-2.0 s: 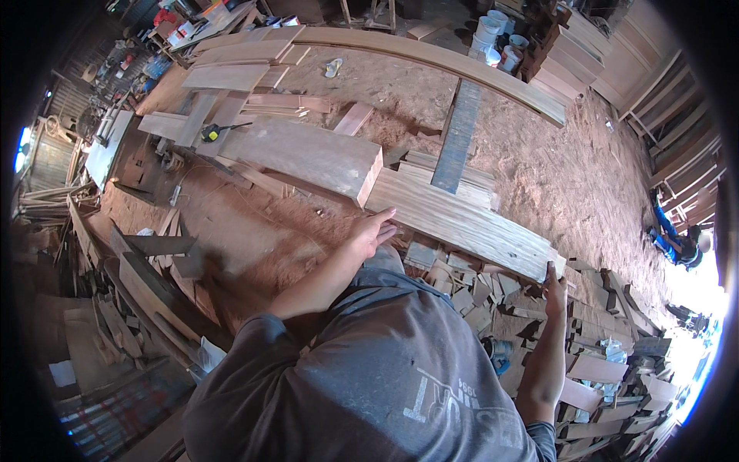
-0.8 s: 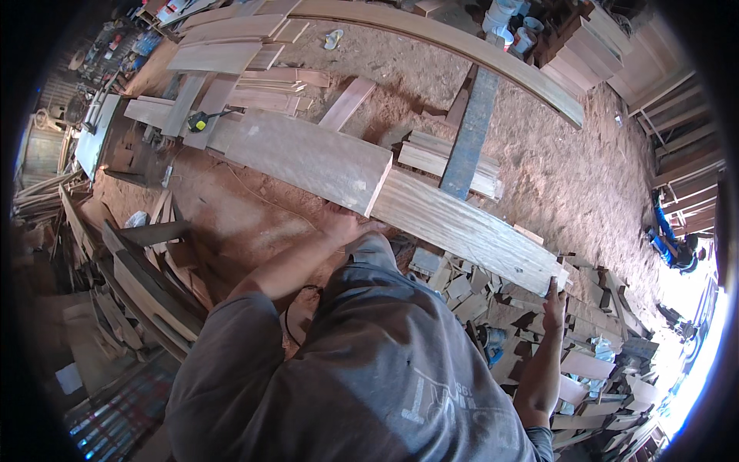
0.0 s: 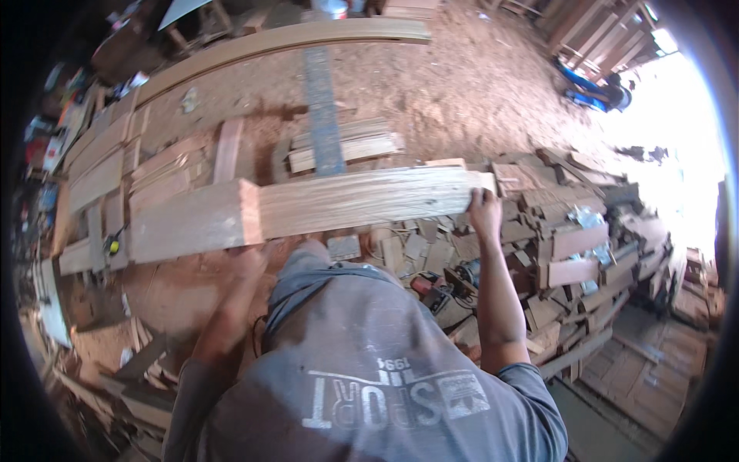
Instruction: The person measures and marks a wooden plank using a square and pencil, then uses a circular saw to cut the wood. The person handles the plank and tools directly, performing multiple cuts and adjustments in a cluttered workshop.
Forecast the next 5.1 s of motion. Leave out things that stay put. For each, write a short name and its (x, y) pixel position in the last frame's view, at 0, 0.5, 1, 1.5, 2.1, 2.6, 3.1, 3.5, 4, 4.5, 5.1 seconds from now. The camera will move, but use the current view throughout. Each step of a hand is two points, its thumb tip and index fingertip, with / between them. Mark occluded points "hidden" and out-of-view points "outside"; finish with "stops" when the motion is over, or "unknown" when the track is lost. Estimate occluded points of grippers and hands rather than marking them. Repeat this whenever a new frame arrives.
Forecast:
long notched wooden beam: (275, 210) (275, 213) (278, 207) (276, 211) (299, 211) stops
metal try square: hidden hidden hidden hidden hidden (445, 414) (445, 414) (445, 414) (445, 414) (443, 413) (487, 297)
black pen: hidden hidden hidden hidden hidden hidden (412, 435) (390, 424) (401, 425) (393, 421) (446, 326)
left hand: (280, 240)/(254, 215) (285, 241)/(258, 218) (287, 236)/(263, 213) (282, 236)/(262, 220) (272, 269)/(257, 253) (410, 211)/(435, 151) (403, 182)/(434, 142) (403, 184)/(434, 143) (408, 200)/(452, 170) (440, 192)/(456, 163) (375, 162)/(378, 136)
right hand: (476, 187)/(480, 193) (469, 190)/(478, 185) (503, 180)/(504, 186) (488, 184)/(487, 186) (494, 224)/(491, 216) (427, 285)/(426, 279) (439, 388)/(439, 387) (380, 429)/(383, 429) (396, 421)/(401, 428) (389, 414)/(396, 420) (431, 309)/(428, 310)

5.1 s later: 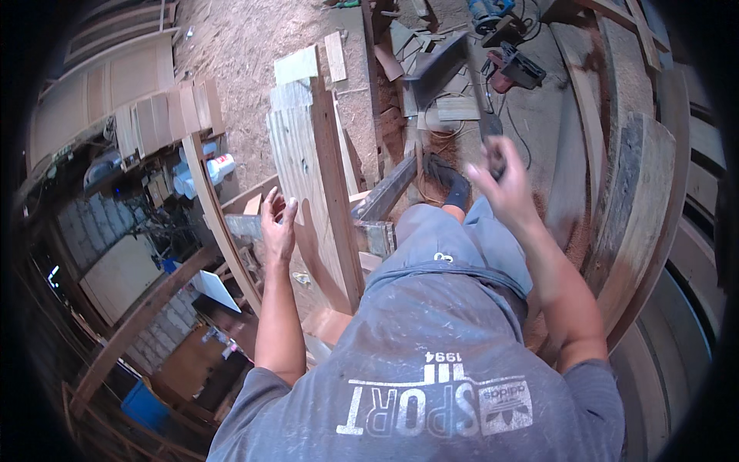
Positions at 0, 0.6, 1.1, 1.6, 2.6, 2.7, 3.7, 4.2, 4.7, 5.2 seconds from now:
metal try square: (466, 55) (365, 162) (365, 175) (363, 175) (352, 165) (349, 165) (288, 151) (271, 191) (267, 177) (271, 172)
black pen: (494, 159) (381, 225) (382, 232) (380, 233) (376, 232) (375, 233) (351, 200) stops
left hand: (293, 200)/(276, 188) (316, 219)/(314, 216) (315, 221)/(314, 220) (313, 220)/(313, 219) (314, 220)/(313, 217) (314, 220)/(313, 217) (312, 223)/(311, 218) (310, 224)/(311, 220) (308, 219)/(310, 215) (311, 220)/(311, 214)
right hand: (469, 163)/(478, 158) (356, 234)/(356, 233) (356, 243)/(359, 242) (355, 243)/(358, 243) (358, 231)/(353, 219) (358, 232)/(353, 219) (355, 203)/(341, 174) stops

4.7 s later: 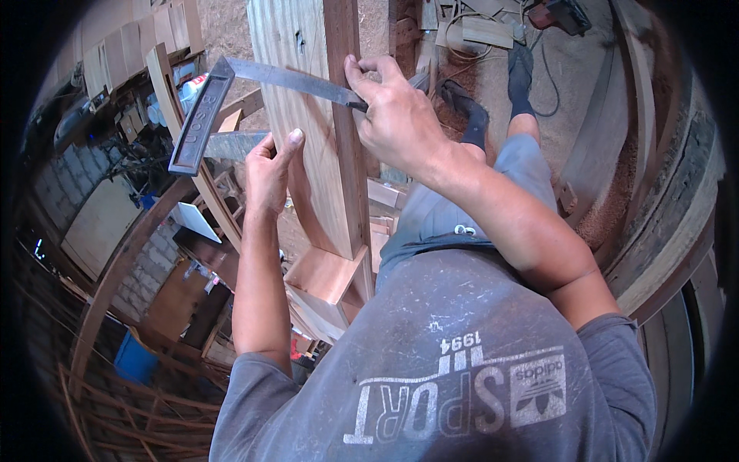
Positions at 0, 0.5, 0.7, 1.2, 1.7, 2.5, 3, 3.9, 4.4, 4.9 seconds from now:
metal try square: (237, 69) (245, 61) (244, 58) (251, 50) (275, 31) (322, 87) (323, 67) stops
black pen: (358, 105) (361, 105) (360, 106) (359, 103) (381, 105) (429, 107) (477, 47) (406, 38) (388, 37) (415, 19)
left hand: (297, 133)/(299, 128) (300, 134)/(301, 127) (299, 134)/(300, 127) (301, 139)/(279, 121) (354, 160)/(294, 120) (313, 120)/(315, 117) (323, 96)/(309, 106) (322, 93)/(307, 100) stops
right hand: (369, 109)/(351, 65) (374, 109)/(349, 65) (363, 110)/(351, 64) (359, 109)/(350, 62) (375, 103)/(366, 63) (410, 104)/(407, 54) (517, 3)/(458, 27) (384, 41)/(375, 35) (370, 40)/(366, 34) (392, 23)/(382, 19)

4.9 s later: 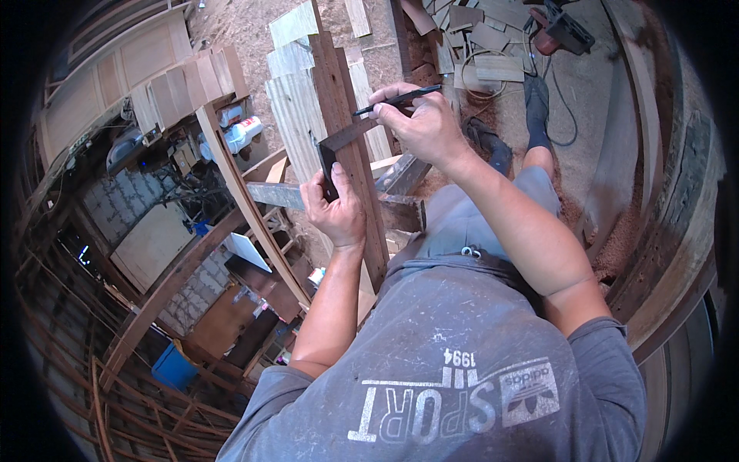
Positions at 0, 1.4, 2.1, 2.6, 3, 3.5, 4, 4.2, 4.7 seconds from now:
metal try square: (333, 142) (334, 139) (294, 154) (318, 148) (324, 136) (328, 134) (319, 142) (287, 157) hidden
black pen: (397, 99) (408, 101) (457, 84) (458, 87) (441, 66) (355, 85) (339, 97) (367, 134) (667, 170)
left hand: (337, 166)/(328, 170) (342, 160)/(335, 163) (311, 174)/(316, 176) (373, 166)/(347, 148) (378, 152)/(359, 135) (379, 151)/(359, 133) (369, 156)/(346, 141) (352, 174)/(314, 169) (339, 126)/(309, 107)
right hand: (378, 109)/(373, 104) (389, 104)/(386, 101) (454, 83)/(444, 81) (453, 95)/(445, 93) (431, 76)/(425, 76) (346, 106)/(344, 95) (335, 117)/(342, 105) (373, 154)/(356, 129) (666, 193)/(676, 159)

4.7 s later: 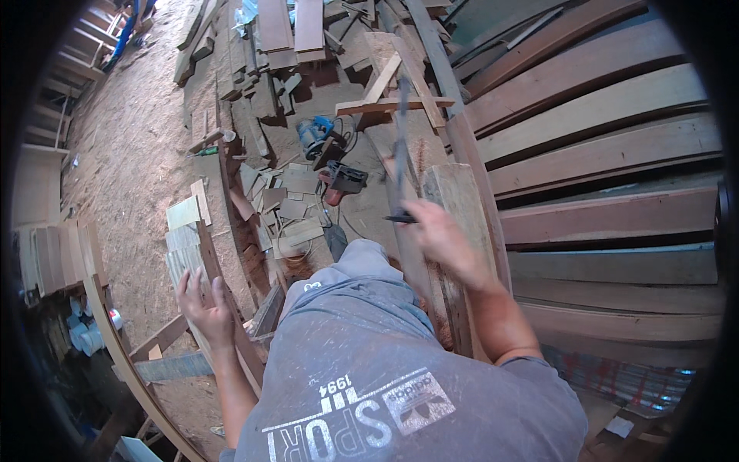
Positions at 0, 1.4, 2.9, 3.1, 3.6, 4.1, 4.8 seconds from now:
metal try square: (401, 150) hidden (435, 204) stops
wooden T-shaped saw guide: (393, 104) (389, 104) (191, 304) stops
left hand: (220, 281)/(200, 271) (218, 318)/(188, 318) (226, 338)/(201, 342) (227, 340)/(200, 345) (218, 337)/(202, 343) stops
right hand: (407, 229)/(403, 209) (389, 94)/(384, 104) (309, 355)/(291, 342) (310, 341)/(299, 330) (323, 315)/(315, 304) (334, 294)/(330, 285) (340, 285)/(341, 283)

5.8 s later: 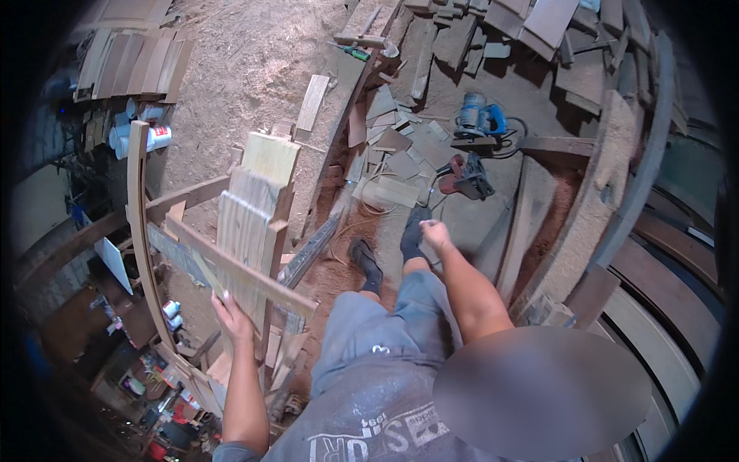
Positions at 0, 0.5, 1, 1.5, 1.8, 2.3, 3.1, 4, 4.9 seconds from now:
wooden T-shaped saw guide: (231, 266) (205, 329) (225, 304) (237, 257) (238, 267) (236, 284) (229, 296) (237, 381) (208, 415)
red circular saw: (464, 177) (471, 176) (479, 208) (451, 231) (418, 276) (253, 275) (426, 262) (399, 265) (236, 320)
left hand: (224, 295)/(217, 287) (206, 326)/(195, 320) (221, 318)/(206, 309) (234, 293)/(216, 277) (243, 304)/(227, 286) (244, 319)/(229, 303) (253, 327)/(233, 320) (243, 402)/(241, 402) (250, 340)/(214, 317)
right hand: (420, 221)/(421, 225) (439, 160)/(444, 160) (475, 203)/(484, 189) (445, 237)/(452, 228) (398, 304)/(414, 267) (195, 251)/(238, 199) (394, 278)/(405, 248) (380, 277)/(387, 278) (207, 318)/(217, 280)

